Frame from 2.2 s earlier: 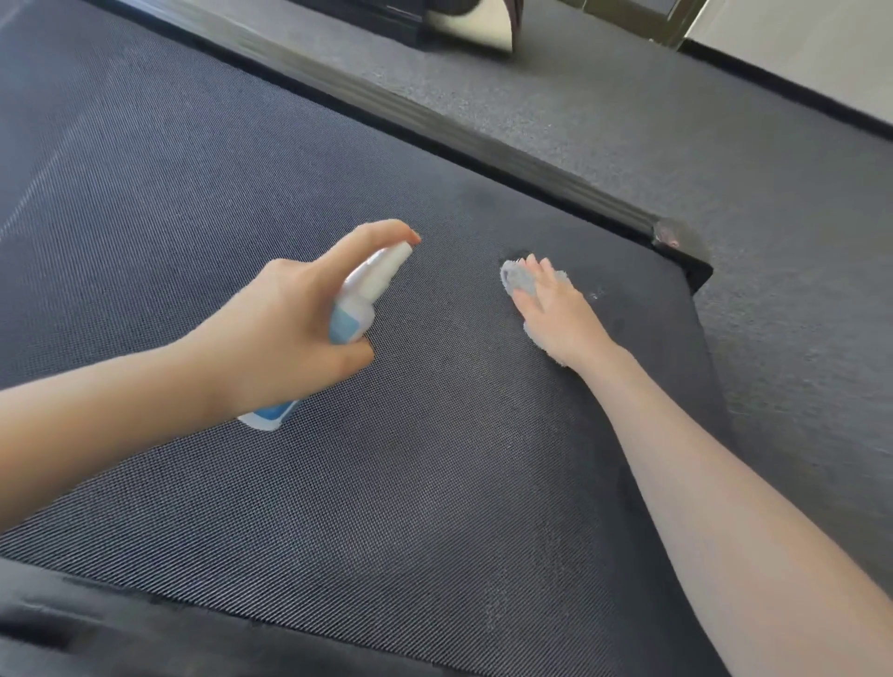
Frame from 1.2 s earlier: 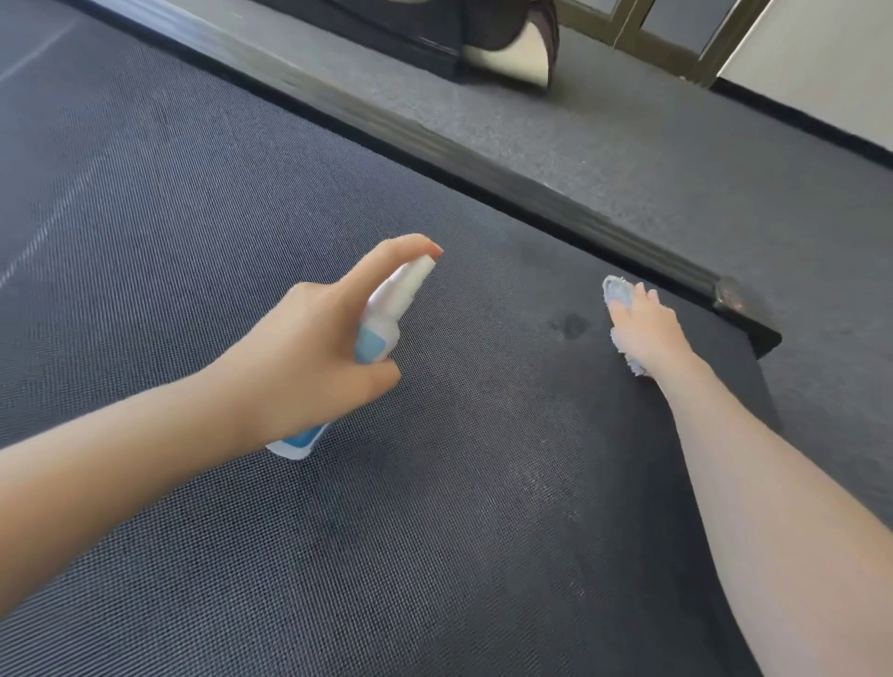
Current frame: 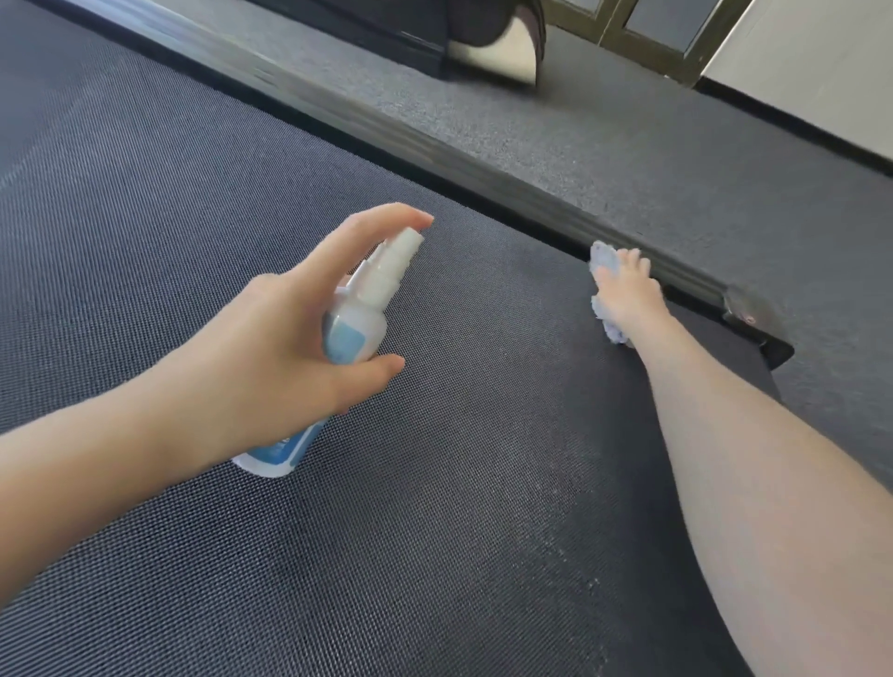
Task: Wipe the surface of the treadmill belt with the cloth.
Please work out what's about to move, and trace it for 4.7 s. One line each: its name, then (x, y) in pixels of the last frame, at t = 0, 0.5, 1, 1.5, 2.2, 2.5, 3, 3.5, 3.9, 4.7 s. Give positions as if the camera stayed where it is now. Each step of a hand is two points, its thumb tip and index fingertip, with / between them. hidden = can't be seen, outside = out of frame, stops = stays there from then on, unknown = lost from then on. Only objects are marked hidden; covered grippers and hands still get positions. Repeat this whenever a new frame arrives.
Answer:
spray bottle with blue label: (340, 348) (276, 334) (298, 366) (268, 371) (232, 366) (194, 371) (317, 351) (422, 416) (500, 412) (672, 591)
gray cloth: (610, 290) (439, 354) (460, 491) (569, 282) (486, 369) outside (539, 673) outside (580, 647) outside
left hand: (409, 361)/(436, 214) (350, 351)/(373, 179) (368, 381)/(409, 214) (350, 379)/(377, 218) (331, 389)/(394, 156) (305, 410)/(385, 134) (394, 407)/(538, 89) (504, 473)/(699, 184) (558, 467)/(783, 186) (713, 591)/outside
right hand: (600, 291)/(608, 261) (417, 371)/(408, 323) (468, 523)/(415, 482) (555, 269)/(564, 234) (461, 381)/(459, 320) outside outside/(505, 563) outside/(490, 613) outside/(504, 587) outside

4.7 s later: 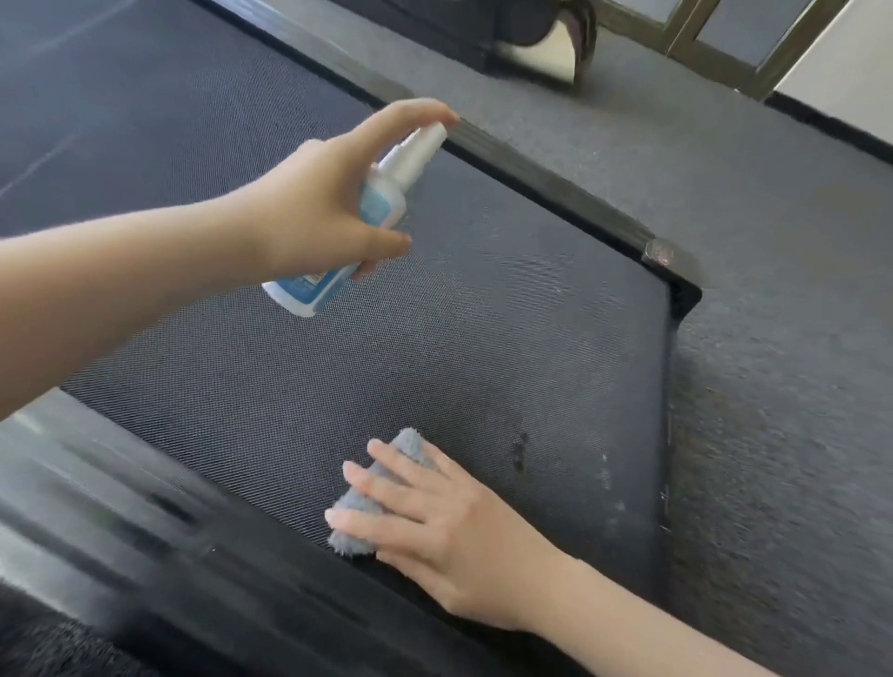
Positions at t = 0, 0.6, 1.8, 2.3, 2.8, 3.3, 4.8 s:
spray bottle with blue label: (368, 212) (416, 261) (454, 372) (515, 415) (481, 372) (451, 363) (565, 410)
gray cloth: (382, 494) (533, 333) (638, 370) (639, 369) (613, 391) (558, 529) (630, 369)
left hand: (404, 238)/(454, 118) (448, 282)/(506, 179) (483, 391)/(544, 306) (522, 407)/(590, 346) (498, 374)/(551, 299) (472, 373)/(523, 290) (567, 398)/(641, 362)
right hand: (380, 532)/(340, 498) (525, 339)/(506, 309) (627, 365)/(611, 334) (625, 364)/(608, 333) (601, 399)/(580, 361) (568, 549)/(527, 514) (620, 364)/(601, 327)

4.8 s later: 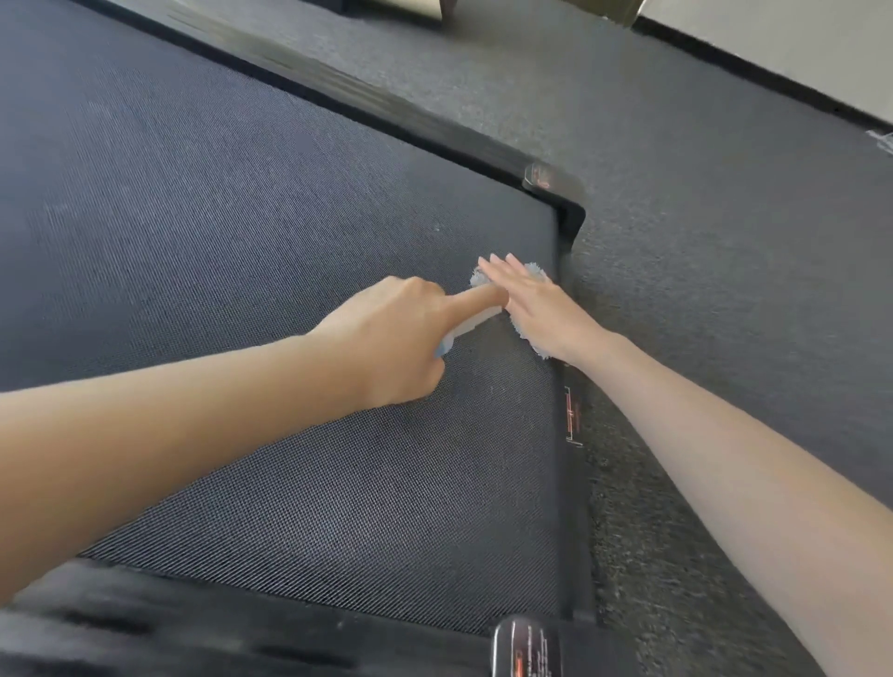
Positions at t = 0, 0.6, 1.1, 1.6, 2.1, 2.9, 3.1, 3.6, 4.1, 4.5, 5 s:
spray bottle with blue label: (441, 348) (404, 362) (302, 364) (263, 354) (243, 356) (246, 354) (211, 349) (258, 306) (247, 271) (307, 260) (419, 205)
gray cloth: (519, 296) (518, 296) (439, 446) (515, 315) (430, 481) (330, 529) (463, 532) (486, 366) (301, 462) (413, 366) (540, 255)
left hand: (442, 335)/(507, 279) (412, 350)/(476, 281) (341, 369)/(393, 280) (329, 370)/(355, 269) (309, 377)/(335, 268) (313, 372)/(343, 263) (285, 363)/(306, 252) (317, 319)/(343, 217) (302, 286)/(336, 180) (352, 270)/(378, 182) (424, 201)/(456, 146)
right hand: (508, 292)/(484, 258) (502, 291)/(482, 257) (448, 470)/(407, 425) (508, 309)/(491, 275) (442, 508)/(389, 470) (349, 554)/(287, 533) (470, 554)/(420, 524) (475, 360)/(451, 318) (300, 490)/(266, 437) (407, 382)/(386, 335) (529, 245)/(519, 222)

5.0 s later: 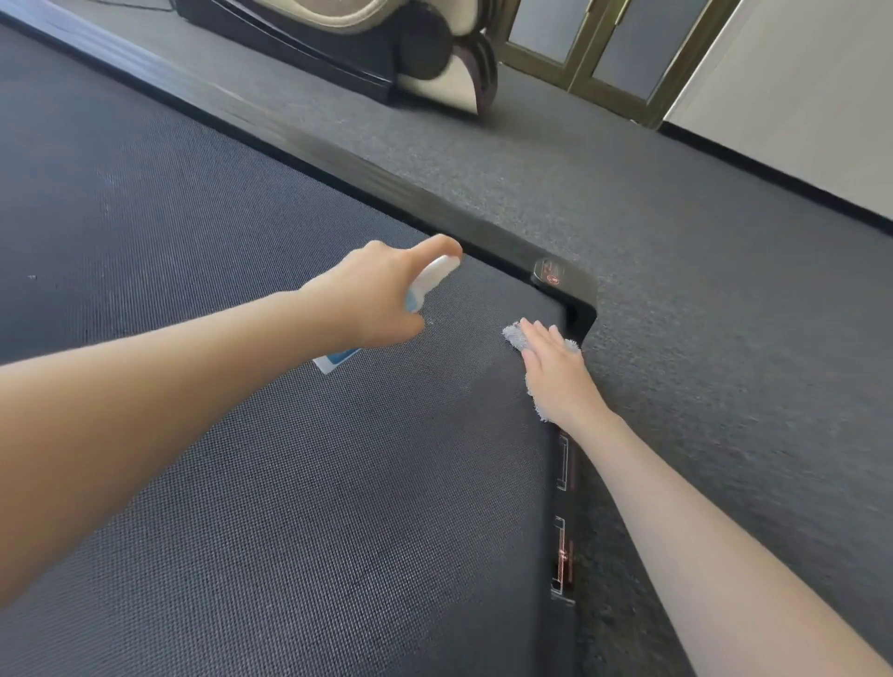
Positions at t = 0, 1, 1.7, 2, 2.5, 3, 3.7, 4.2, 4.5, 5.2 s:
spray bottle with blue label: (406, 304) (398, 271) (383, 255) (349, 279) (326, 282) (305, 293) (317, 301) (359, 297) (372, 312) (306, 309)
gray cloth: (543, 357) (538, 333) (437, 350) (409, 465) (523, 300) (428, 318) (475, 306) (520, 300) (519, 300) (384, 439)
left hand: (412, 301)/(452, 248) (428, 272)/(441, 214) (412, 260)/(441, 187) (380, 283)/(414, 201) (361, 289)/(398, 204) (341, 301)/(380, 207) (342, 309)/(383, 236) (374, 293)/(401, 241) (388, 308)/(410, 252) (342, 313)/(380, 243)
right hand: (531, 346)/(523, 320) (529, 321)/(520, 298) (435, 359)/(413, 323) (411, 486)/(370, 448) (517, 297)/(503, 270) (427, 310)/(400, 292) (469, 309)/(439, 298) (514, 292)/(503, 265) (514, 291)/(504, 265) (395, 460)/(349, 416)

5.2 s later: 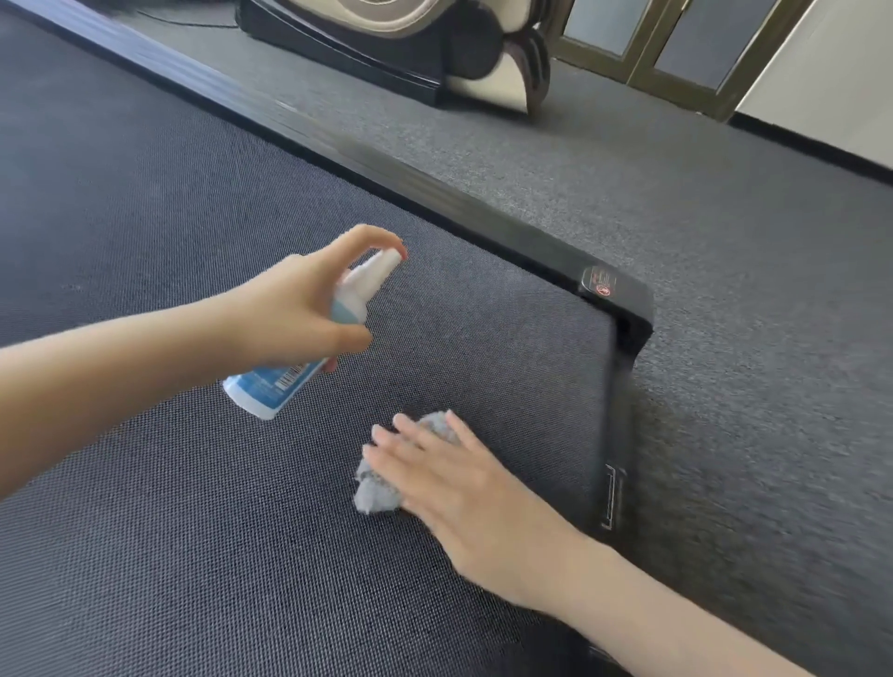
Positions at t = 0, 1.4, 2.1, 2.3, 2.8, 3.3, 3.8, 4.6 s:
spray bottle with blue label: (329, 325) (400, 331) (346, 326) (354, 317) (377, 310) (353, 309) (364, 336) (365, 361)
gray cloth: (407, 465) (537, 314) (496, 305) (432, 399) (530, 320) (518, 352) (525, 428) (540, 411)
left hand: (367, 329)/(410, 255) (419, 320)/(447, 265) (377, 325)/(413, 254) (387, 320)/(420, 244) (414, 311)/(448, 233) (390, 308)/(426, 227) (402, 340)/(442, 260) (404, 372)/(459, 287)
right hand: (419, 489)/(372, 439) (529, 308)/(516, 276) (492, 298)/(474, 277) (433, 417)/(396, 379) (525, 311)/(504, 283) (514, 355)/(486, 325) (531, 442)/(490, 407) (532, 415)/(505, 380)

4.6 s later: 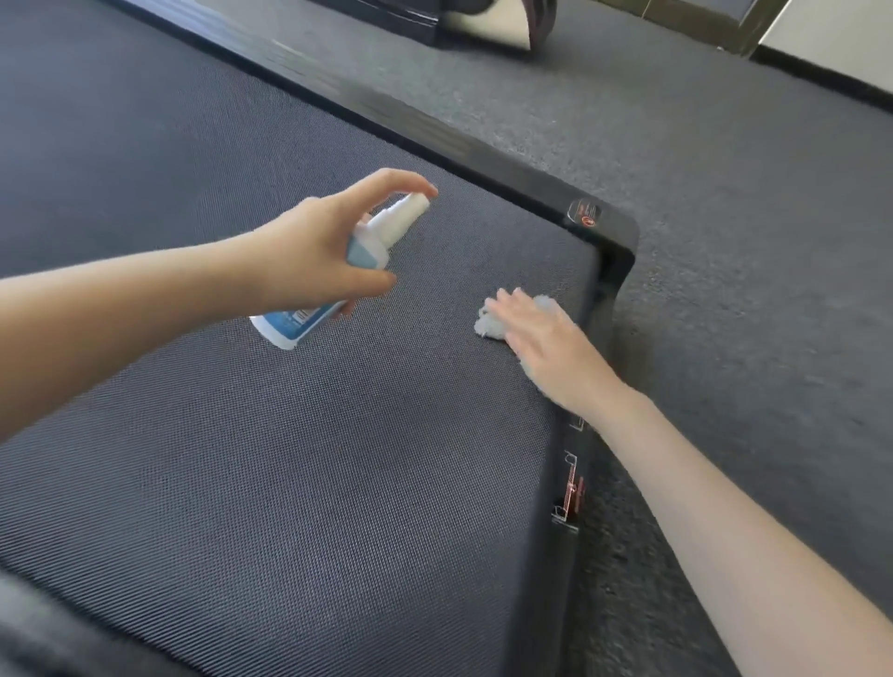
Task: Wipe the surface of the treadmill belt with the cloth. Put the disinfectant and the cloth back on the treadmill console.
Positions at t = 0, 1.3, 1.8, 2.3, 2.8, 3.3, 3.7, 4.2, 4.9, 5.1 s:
spray bottle with blue label: (352, 262) (149, 306) (141, 304) (166, 323) (154, 275) outside outside hidden hidden hidden
gray cloth: (518, 325) (327, 377) (278, 619) (329, 597) (371, 371) outside outside hidden hidden hidden
left hand: (387, 274)/(432, 194) (210, 307)/(230, 190) (210, 307)/(227, 176) (228, 318)/(241, 190) (225, 262)/(188, 133) outside outside unknown
right hand: (511, 328)/(487, 298) (323, 394)/(288, 354) (254, 604)/(248, 492) (323, 518)/(334, 500) (371, 325)/(378, 304) outside unknown

